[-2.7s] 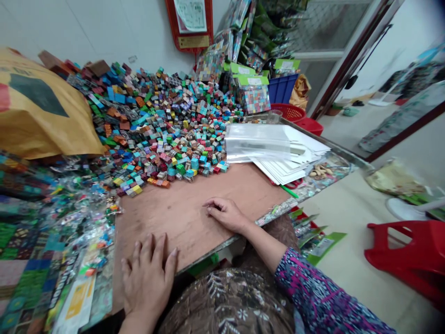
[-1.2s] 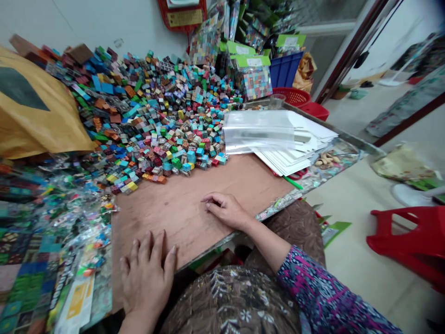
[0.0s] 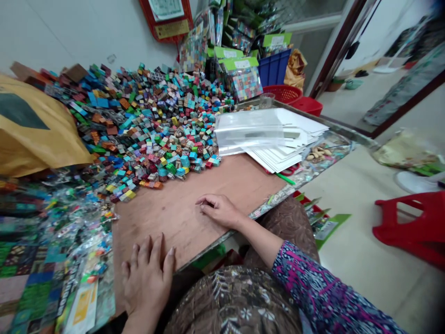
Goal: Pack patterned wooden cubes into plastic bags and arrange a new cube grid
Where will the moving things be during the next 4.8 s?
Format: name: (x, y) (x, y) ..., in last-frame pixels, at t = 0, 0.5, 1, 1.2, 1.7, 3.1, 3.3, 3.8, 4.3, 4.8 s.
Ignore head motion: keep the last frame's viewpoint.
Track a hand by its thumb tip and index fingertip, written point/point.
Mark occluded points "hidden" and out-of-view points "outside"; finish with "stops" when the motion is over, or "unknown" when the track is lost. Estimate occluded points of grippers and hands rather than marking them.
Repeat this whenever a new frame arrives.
left hand: (166, 252)/(157, 236) (167, 252)/(157, 236) (168, 252)/(160, 236) (168, 252)/(160, 236) (168, 252)/(159, 237) (167, 253)/(159, 239) (168, 254)/(158, 239) (166, 256)/(159, 241) (166, 264)/(165, 242) (182, 213)/(179, 196)

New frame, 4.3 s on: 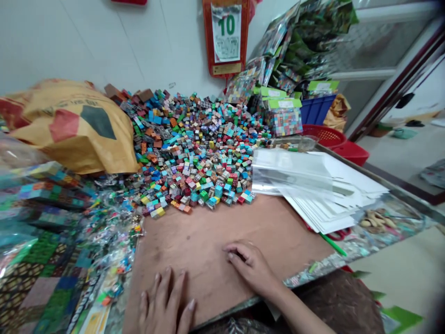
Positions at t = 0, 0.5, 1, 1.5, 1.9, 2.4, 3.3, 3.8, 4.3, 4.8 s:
left hand: (180, 304)/(184, 274) (209, 248)/(209, 227) (211, 206)/(208, 190) (198, 179)/(188, 170) (208, 187)/(204, 179) (207, 204)/(205, 192) (201, 226)/(200, 213) (220, 253)/(207, 221) (206, 227)/(196, 210) (198, 233)/(194, 216)
right hand: (231, 255)/(224, 254) (232, 250)/(225, 248) (241, 201)/(241, 190) (221, 184)/(227, 172) (212, 196)/(216, 177) (214, 207)/(212, 187) (205, 221)/(205, 199) (206, 230)/(202, 209) (213, 216)/(216, 198) (206, 240)/(202, 217)

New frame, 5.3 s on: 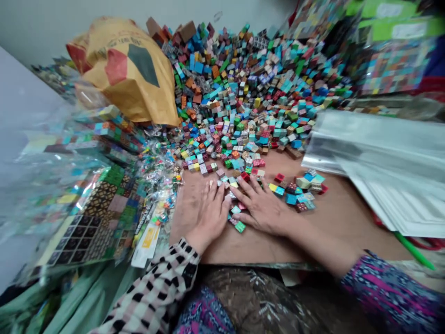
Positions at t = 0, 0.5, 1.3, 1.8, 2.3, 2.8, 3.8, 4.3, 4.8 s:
strip of yellow, orange and pink cubes: hidden hidden hidden (208, 220) (209, 220) (205, 223) (210, 229) (208, 227) (211, 229)
strip of white patterned cubes: hidden hidden (221, 208) (219, 209) (216, 209) (210, 214) (218, 214) (215, 212) (217, 216)
left hand: (227, 199)/(224, 184) (229, 213)/(227, 193) (218, 227)/(218, 194) (217, 232)/(214, 193) (215, 229)/(213, 200) (215, 236)/(202, 204) (225, 239)/(216, 209) (215, 231)/(212, 206) (221, 232)/(220, 208)
right hand: (233, 217)/(229, 188) (237, 221)/(228, 196) (224, 232)/(221, 198) (225, 220)/(221, 192) (215, 203)/(217, 196) (204, 215)/(206, 207) (226, 225)/(218, 208) (219, 229)/(221, 217) (221, 231)/(220, 214)

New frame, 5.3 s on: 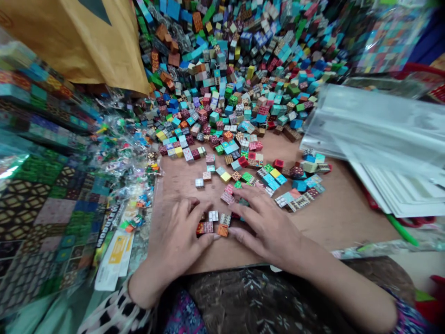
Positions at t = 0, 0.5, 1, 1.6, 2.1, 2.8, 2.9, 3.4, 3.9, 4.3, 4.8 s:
strip of yellow, orange and pink cubes: (201, 227) (200, 231) (205, 234) (204, 233) (201, 234) (201, 233) (202, 233) (204, 234) (206, 235) (202, 237) (217, 250)
strip of white patterned cubes: (211, 216) (211, 219) (212, 222) (207, 221) (204, 221) (211, 221) (212, 221) (213, 222) (215, 221) (212, 225) (230, 242)
orange patterned cube: (222, 230) (226, 228) (227, 230) (227, 226) (223, 227) (220, 230) (221, 231) (222, 230) (224, 229) (221, 235) (237, 259)
strip of maroon, blue and green cubes: hidden hidden hidden hidden hidden (245, 216) (246, 216) (242, 225) (239, 230) (241, 221) (233, 223)
left hand: (214, 232)/(210, 208) (203, 233)/(211, 213) (211, 238)/(217, 214) (205, 243)/(203, 207) (200, 240)/(203, 211) (216, 239)/(214, 214) (216, 238)/(214, 215) (218, 236)/(216, 215) (219, 236)/(214, 216) (214, 241)/(214, 219) (218, 258)/(227, 227)
right hand: (230, 228)/(224, 205) (229, 231)/(219, 215) (227, 233)/(218, 219) (229, 231)/(222, 215) (224, 229)/(215, 217) (255, 228)/(247, 211) (251, 230)/(244, 214) (246, 242)/(235, 213) (238, 241)/(233, 213) (242, 226)/(235, 213) (244, 229)/(231, 217)

